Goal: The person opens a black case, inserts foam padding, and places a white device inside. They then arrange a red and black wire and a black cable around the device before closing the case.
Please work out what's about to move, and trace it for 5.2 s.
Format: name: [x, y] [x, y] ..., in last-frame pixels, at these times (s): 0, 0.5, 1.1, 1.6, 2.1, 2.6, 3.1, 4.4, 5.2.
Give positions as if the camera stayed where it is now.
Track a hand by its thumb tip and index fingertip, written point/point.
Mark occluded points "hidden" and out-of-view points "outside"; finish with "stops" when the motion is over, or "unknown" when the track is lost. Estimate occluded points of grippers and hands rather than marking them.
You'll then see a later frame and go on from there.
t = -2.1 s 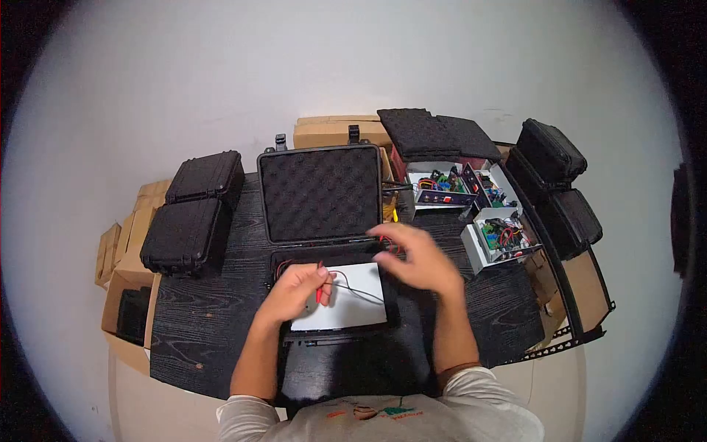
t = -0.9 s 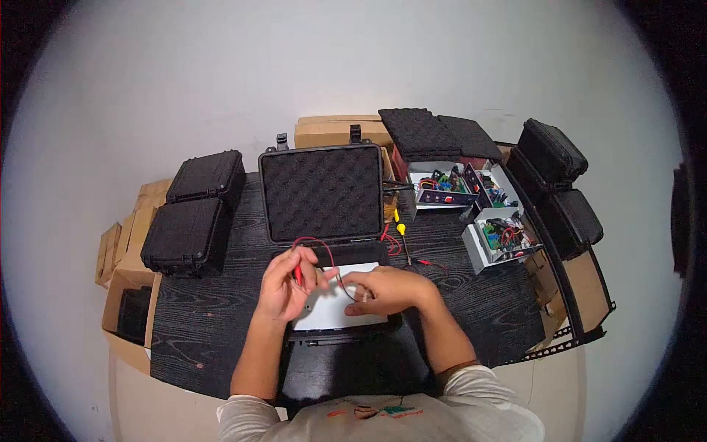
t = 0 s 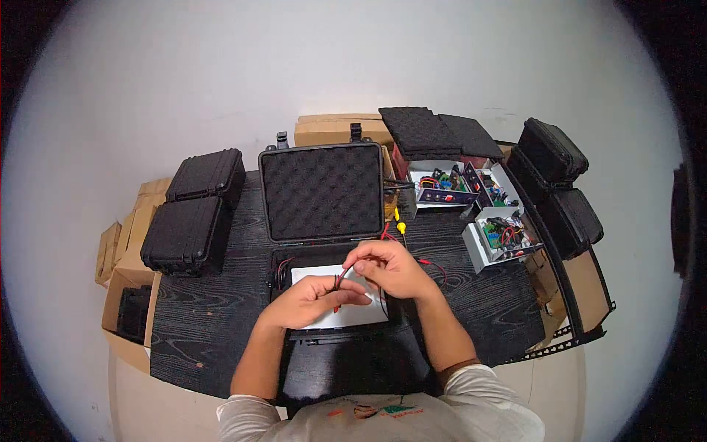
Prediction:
red and black wire with clips: [340, 281] [339, 282] [311, 262] [339, 283] [302, 259] [337, 272] [322, 274] [312, 257] [320, 270]
left hand: [348, 295]/[363, 293] [344, 299]/[350, 304] [293, 239]/[306, 231] [336, 272]/[344, 299] [269, 240]/[290, 246] [335, 265]/[344, 279] [304, 266]/[319, 287] [298, 242]/[315, 245] [303, 245]/[324, 254]
right hand: [353, 266]/[347, 267] [349, 264]/[343, 261] [339, 287]/[341, 286] [354, 262]/[349, 259] [345, 276]/[344, 281] [351, 273]/[350, 274] [346, 266]/[341, 266] [332, 278]/[330, 270] [327, 292]/[322, 276]

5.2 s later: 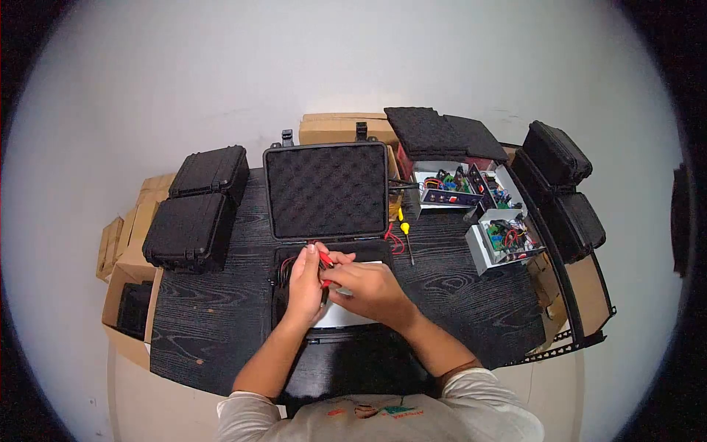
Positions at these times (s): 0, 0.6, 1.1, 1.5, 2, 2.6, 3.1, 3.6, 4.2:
red and black wire with clips: [324, 269] [338, 288] [334, 282] [309, 273] [274, 294] [280, 304] [279, 308] [279, 299] [285, 286]
left hand: [307, 244]/[328, 253] [339, 263]/[349, 282] [322, 247]/[334, 287] [288, 244]/[307, 269] [249, 273]/[272, 290] [270, 293]/[268, 292] [285, 322]/[273, 304] [278, 301]/[272, 299] [287, 305]/[280, 299]
right hand: [330, 291]/[326, 275] [330, 292]/[335, 265] [341, 278]/[335, 257] [322, 275]/[316, 259] [281, 290]/[274, 282] [283, 289]/[275, 284] [287, 296]/[277, 291] [288, 296]/[281, 288] [296, 278]/[298, 273]

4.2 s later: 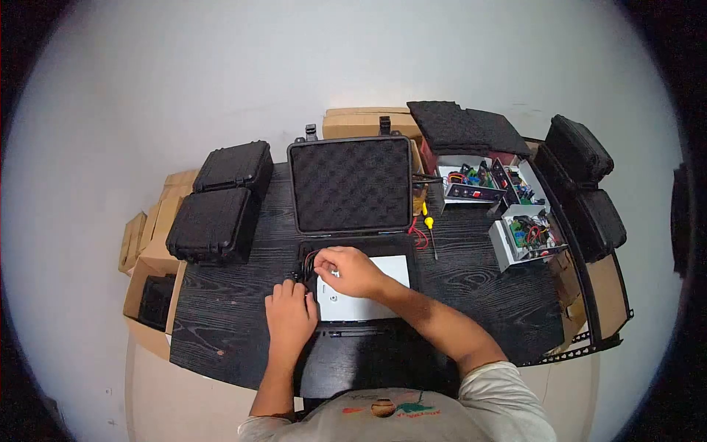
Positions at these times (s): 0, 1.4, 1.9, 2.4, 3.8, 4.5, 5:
red and black wire with clips: [308, 278] [312, 273] [313, 269] hidden [305, 299] stops
black cable with metal connector: [426, 179] [426, 179] [426, 179] [425, 179] [367, 228] [369, 228] [356, 226]
left hand: [310, 298]/[303, 291] [312, 291]/[306, 276] [328, 295]/[307, 277] [331, 298]/[311, 273] [313, 224]/[327, 222] [316, 246]/[323, 221] [319, 227]/[313, 210]
right hand: [319, 272]/[321, 266] [327, 283]/[327, 279] [326, 277]/[328, 274] [431, 184]/[433, 176] [401, 225]/[395, 223] [411, 205]/[402, 211] [392, 220]/[383, 218]

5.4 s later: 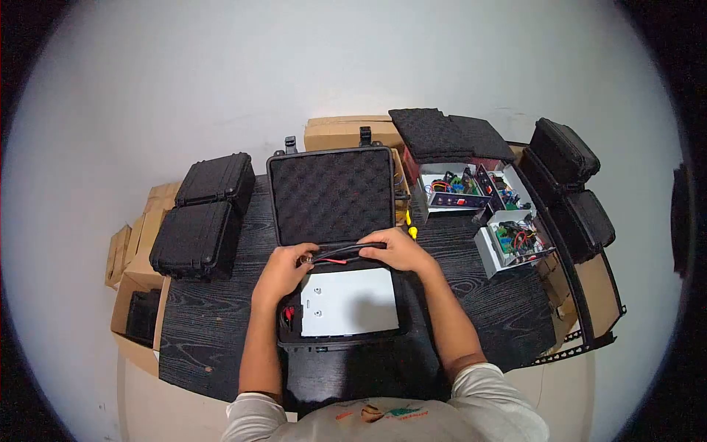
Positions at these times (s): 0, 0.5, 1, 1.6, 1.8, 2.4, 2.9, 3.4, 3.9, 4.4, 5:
black cable with metal connector: hidden hidden hidden hidden [399, 199] [426, 174] [440, 166] [344, 233] [339, 250] [332, 257] [332, 255]
left hand: [310, 266]/[314, 247] [306, 264]/[311, 255] [309, 268]/[314, 257] [309, 264]/[311, 261] [310, 266]/[312, 263] [305, 264]/[312, 260] [314, 267]/[314, 254] [307, 245]/[304, 223] [308, 260]/[315, 248] [308, 268]/[322, 258] [309, 262]/[312, 255]
right hand: [361, 252]/[359, 245] [356, 258]/[351, 249] [356, 258]/[353, 249] [355, 257]/[355, 253] [401, 202]/[403, 194] [450, 185]/[444, 180] [476, 187]/[472, 180] [383, 218]/[375, 216] [373, 244]/[364, 239] [359, 268]/[346, 252] [352, 262]/[352, 256]

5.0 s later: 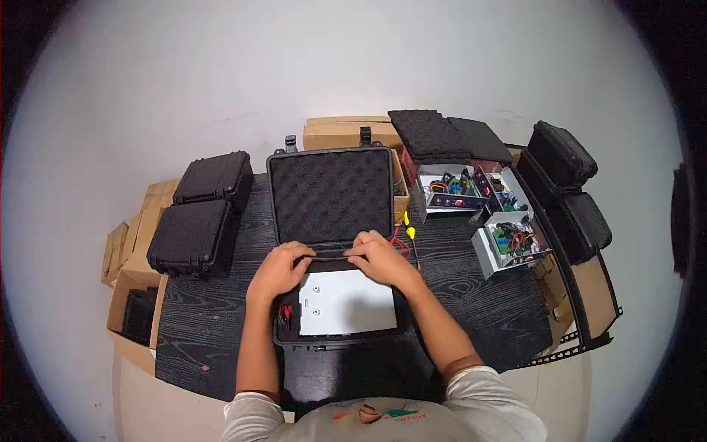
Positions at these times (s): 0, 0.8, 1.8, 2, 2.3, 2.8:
black hard case with foam-lined lid: [335, 244] [335, 244] [332, 246] [338, 281] [338, 293] [339, 297]
left hand: [308, 261]/[310, 253] [317, 278]/[310, 253] [304, 282]/[293, 256] [280, 304]/[281, 289] [252, 322]/[266, 287] [297, 356]/[273, 300]
right hand: [351, 261]/[351, 255] [362, 255]/[363, 252] [402, 216]/[408, 183] [410, 286]/[402, 255] [408, 338]/[396, 315] [398, 348]/[398, 315]

